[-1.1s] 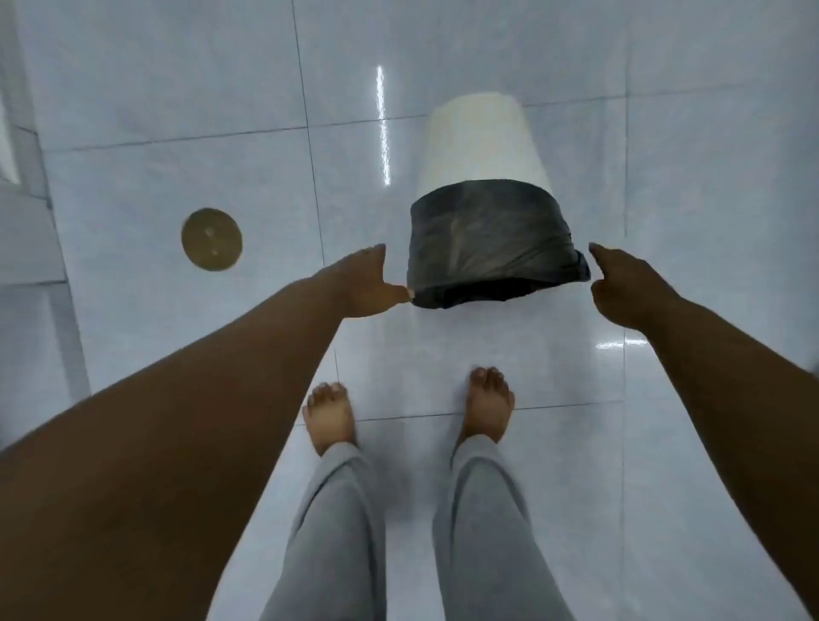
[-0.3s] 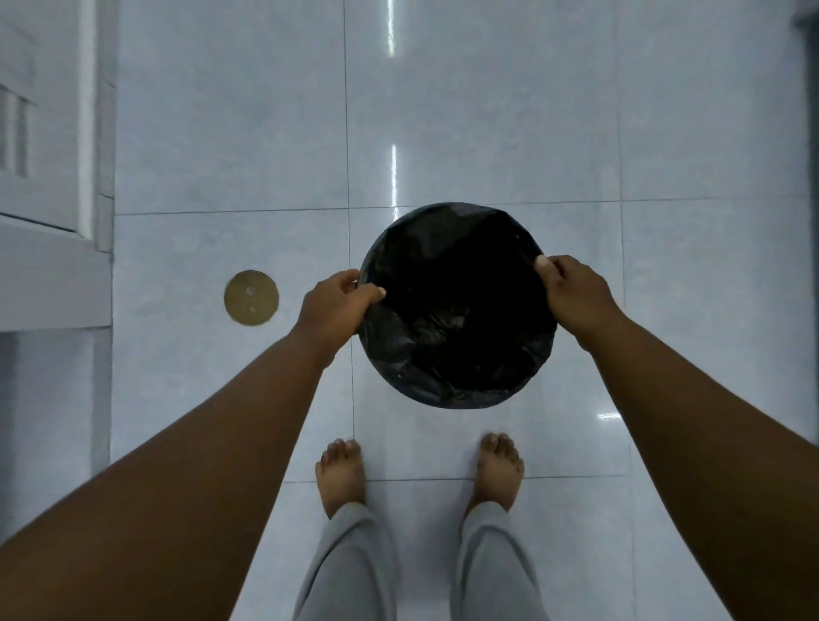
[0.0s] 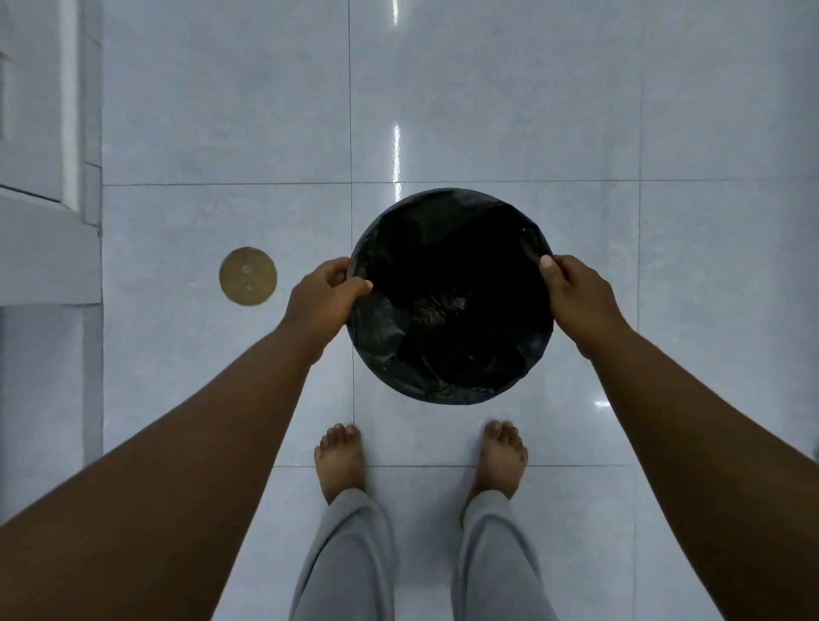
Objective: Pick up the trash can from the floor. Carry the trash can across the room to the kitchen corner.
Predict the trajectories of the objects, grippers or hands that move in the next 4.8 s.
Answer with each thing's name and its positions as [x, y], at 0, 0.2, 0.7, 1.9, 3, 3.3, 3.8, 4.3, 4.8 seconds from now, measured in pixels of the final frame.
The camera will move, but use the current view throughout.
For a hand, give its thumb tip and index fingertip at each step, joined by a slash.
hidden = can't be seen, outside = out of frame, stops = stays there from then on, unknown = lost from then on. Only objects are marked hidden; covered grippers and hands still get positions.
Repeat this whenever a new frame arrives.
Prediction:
white trash can with black liner: [450, 296] [450, 296] [473, 235] hidden hidden hidden hidden hidden hidden
left hand: [366, 281]/[364, 267] [353, 282]/[363, 273] [338, 200]/[362, 198] unknown
right hand: [547, 255]/[538, 266] [584, 267]/[546, 275] [668, 184]/[578, 196] unknown

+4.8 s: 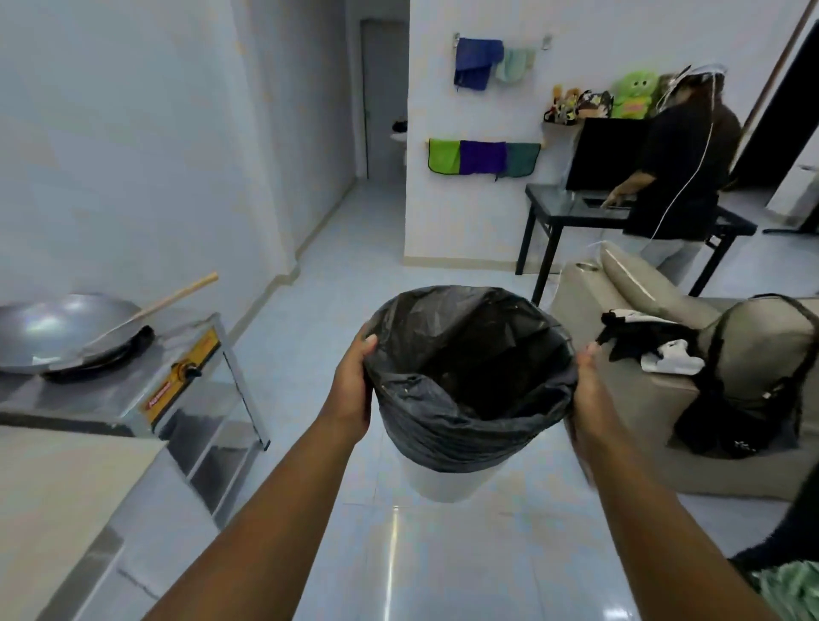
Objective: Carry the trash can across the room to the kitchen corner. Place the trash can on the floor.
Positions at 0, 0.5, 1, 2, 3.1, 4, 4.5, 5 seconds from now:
white trash can with black liner: [467, 384] [457, 267] [419, 210] [326, 175] [234, 238] [281, 342] [284, 350] [268, 349]
left hand: [380, 336]/[396, 313] [399, 239]/[407, 231] [378, 195]/[383, 190] [295, 171]/[290, 171] [211, 243]/[208, 250] [262, 354]/[265, 357] [273, 369]/[284, 371] [264, 366]/[273, 366]
right hand: [583, 336]/[531, 336] [520, 229]/[496, 242] [460, 180]/[444, 191] [345, 151]/[331, 165] [240, 217]/[234, 232] [282, 324]/[282, 333] [300, 323]/[303, 340] [288, 325]/[286, 342]

